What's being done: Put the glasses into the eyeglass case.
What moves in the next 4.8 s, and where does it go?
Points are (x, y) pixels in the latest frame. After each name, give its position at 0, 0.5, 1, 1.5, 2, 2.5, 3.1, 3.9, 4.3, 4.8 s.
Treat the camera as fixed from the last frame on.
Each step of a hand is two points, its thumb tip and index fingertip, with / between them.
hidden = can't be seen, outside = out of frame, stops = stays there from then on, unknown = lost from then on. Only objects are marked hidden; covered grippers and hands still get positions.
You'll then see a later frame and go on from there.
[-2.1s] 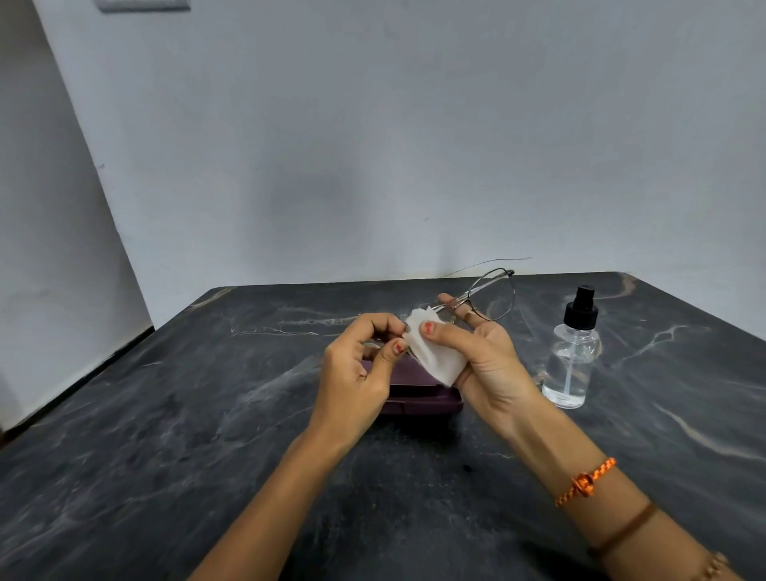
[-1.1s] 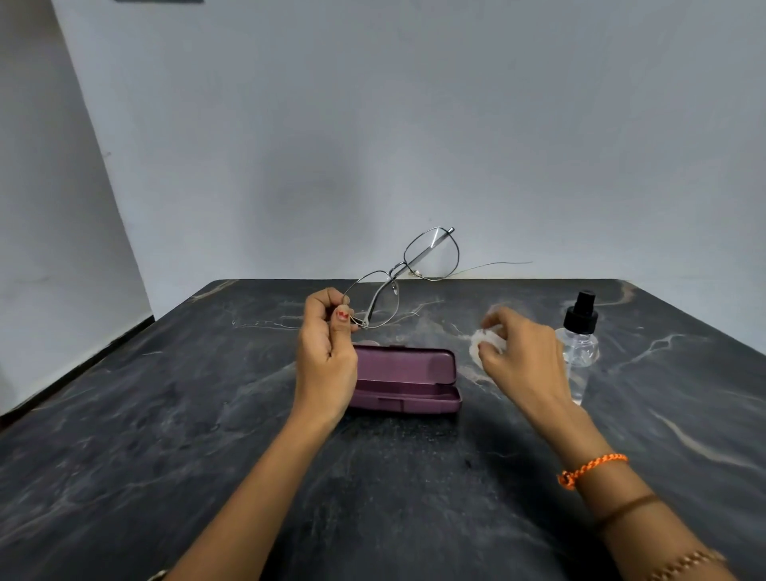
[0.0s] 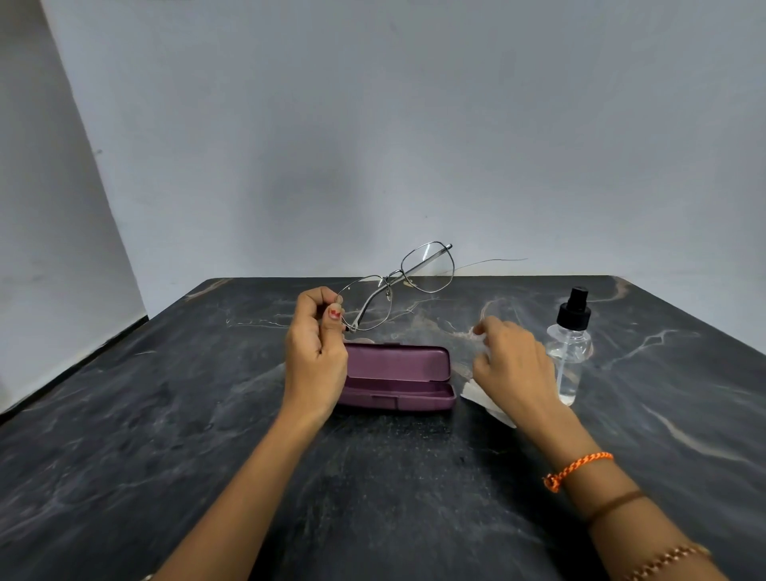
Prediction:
wire-frame glasses: (395, 281) (425, 321) (428, 324) (421, 319) (415, 320) (386, 330) (229, 392) (241, 424) (242, 420) (248, 429)
left hand: (332, 303)/(346, 300) (363, 323)/(375, 318) (364, 325)/(376, 317) (358, 311)/(370, 306) (354, 304)/(363, 303) (331, 306)/(337, 302) (200, 351)/(202, 350) (205, 382)/(217, 378) (211, 373)/(222, 372) (268, 318)/(274, 299)
right hand: (488, 346)/(480, 323) (520, 271)/(497, 269) (484, 286)/(468, 296) (484, 290)/(469, 294) (481, 296)/(462, 299) (443, 313)/(431, 314) (303, 380)/(297, 377) (286, 406)/(301, 369) (274, 412)/(285, 361) (359, 359)/(357, 345)

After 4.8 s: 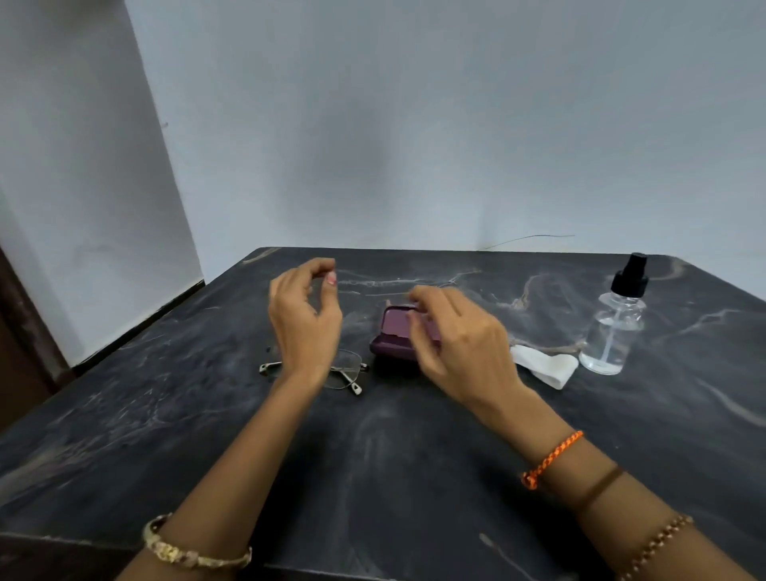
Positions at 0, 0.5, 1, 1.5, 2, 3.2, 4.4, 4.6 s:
white eyeglass cloth: (546, 365) (546, 365) (522, 351) (537, 356) (487, 316) (461, 314) (444, 342) (446, 347)
left hand: (329, 274)/(334, 257) (402, 301)/(406, 290) (419, 318)/(416, 301) (422, 316)/(422, 304) (451, 314)/(452, 300) (412, 302)/(426, 290) (399, 329)/(409, 321) (393, 335)/(406, 326)
right hand: (414, 312)/(411, 301) (541, 336)/(531, 325) (531, 353)/(526, 335) (540, 338)/(535, 322) (487, 299)/(483, 296) (494, 295)/(495, 289) (485, 344)/(475, 340) (486, 346)/(474, 345)

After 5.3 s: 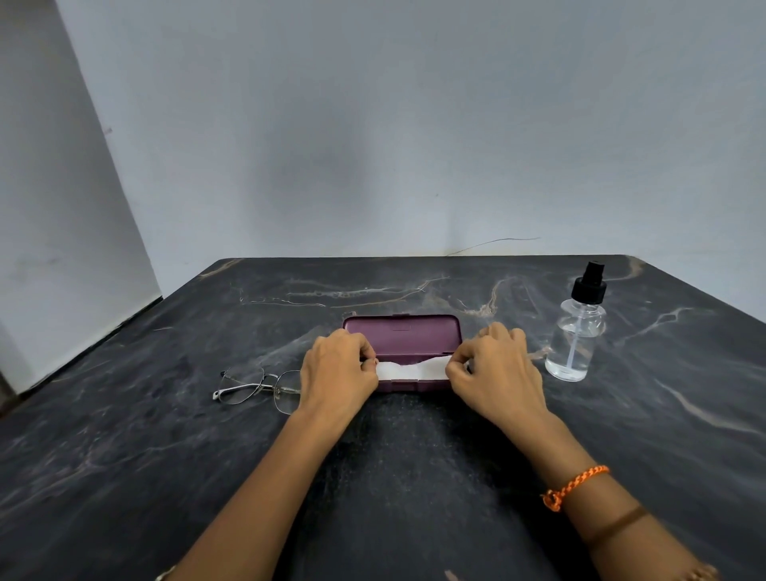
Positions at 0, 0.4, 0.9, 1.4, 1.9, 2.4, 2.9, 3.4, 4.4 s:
wire-frame glasses: (266, 387) (266, 387) (266, 387) (266, 387) (266, 387) (266, 387) (266, 387) (265, 389) (313, 349)
white eyeglass cloth: (413, 370) (408, 371) (410, 372) (411, 375) (410, 373) (384, 376) (415, 380) stops
purple eyeglass case: (405, 351) (405, 351) (405, 351) (407, 354) (407, 354) (389, 355) (403, 359) stops
left hand: (366, 353)/(371, 355) (376, 351)/(374, 358) (386, 346)/(361, 379) (376, 368)/(368, 367) (384, 355)/(375, 360) (364, 333)/(361, 330) (255, 347)/(247, 348) (208, 375)/(233, 370) (271, 356)/(277, 341)
right hand: (457, 354)/(452, 362) (438, 345)/(464, 385) (445, 346)/(453, 369) (457, 353)/(452, 367) (442, 344)/(440, 345) (402, 374)/(404, 365) (332, 411)/(341, 388) (333, 407)/(337, 398) (379, 340)/(380, 341)

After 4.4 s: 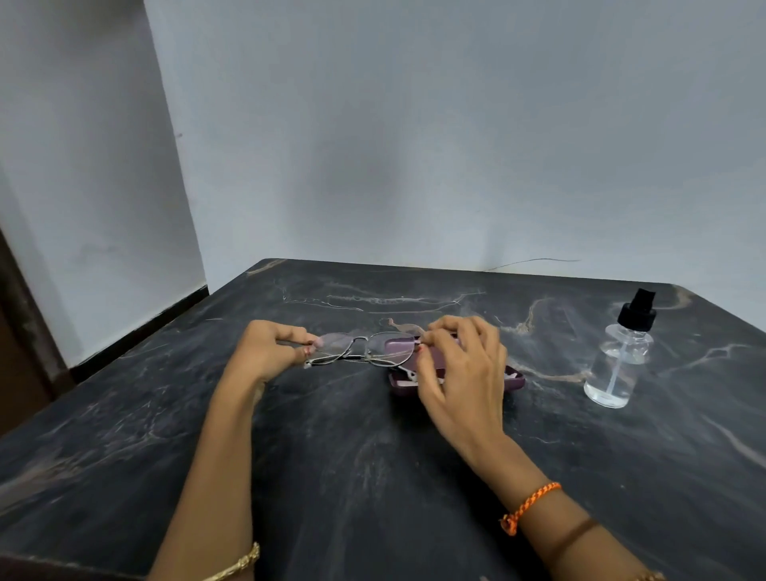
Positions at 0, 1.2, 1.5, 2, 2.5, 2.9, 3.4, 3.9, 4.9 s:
wire-frame glasses: (361, 350) (458, 369) (459, 371) (452, 379) (453, 380) (454, 382) (454, 382) (454, 382) hidden
purple eyeglass case: (440, 368) (440, 368) (440, 368) (440, 368) (458, 367) (457, 367) (459, 366) (464, 368) (464, 376)
left hand: (315, 353)/(322, 339) (403, 366)/(407, 363) (403, 372)/(408, 366) (410, 370)/(407, 369) (438, 399)/(409, 368) (431, 398)/(408, 363) (432, 401)/(405, 319) (439, 400)/(427, 318) (448, 402)/(453, 343)
right hand: (422, 347)/(422, 348) (514, 356)/(509, 354) (513, 357)/(509, 353) (506, 363)/(495, 358) (509, 352)/(498, 346) (458, 398)/(488, 322) (459, 404)/(494, 313) (460, 401)/(485, 333) (457, 397)/(455, 349)

